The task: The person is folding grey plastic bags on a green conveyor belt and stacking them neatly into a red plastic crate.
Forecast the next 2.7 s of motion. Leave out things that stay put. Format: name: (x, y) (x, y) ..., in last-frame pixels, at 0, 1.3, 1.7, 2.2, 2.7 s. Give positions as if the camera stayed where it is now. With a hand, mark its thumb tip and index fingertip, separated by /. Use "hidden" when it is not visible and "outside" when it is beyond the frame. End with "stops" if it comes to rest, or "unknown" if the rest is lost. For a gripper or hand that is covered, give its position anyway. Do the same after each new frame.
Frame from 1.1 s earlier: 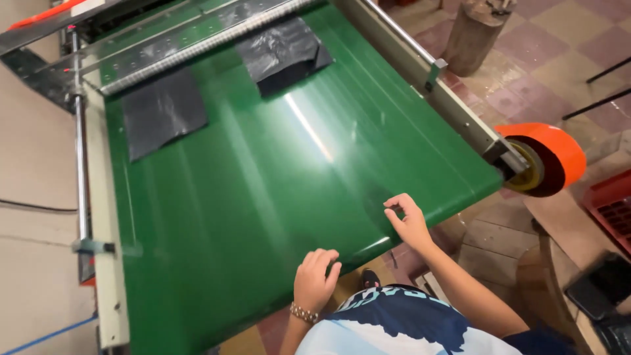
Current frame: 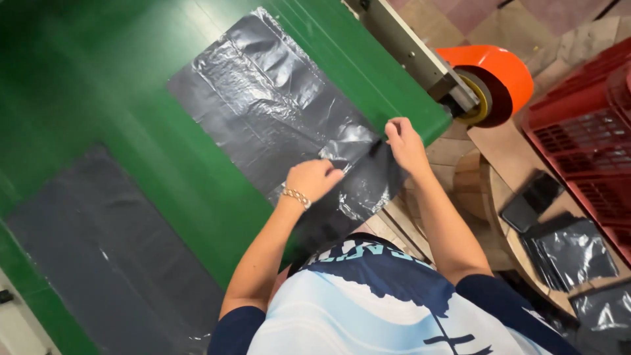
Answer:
grey plastic bag: (291, 133) (280, 137) (286, 140) (277, 130) (246, 87)
left hand: (343, 169)/(331, 173) (322, 147)/(303, 119) (323, 142)/(304, 113) (303, 132)/(302, 131) (191, 90)/(189, 93)
right hand: (388, 123)/(388, 122) (357, 152)/(372, 131) (386, 172)/(386, 175) (353, 154)/(349, 151) (244, 21)/(243, 32)

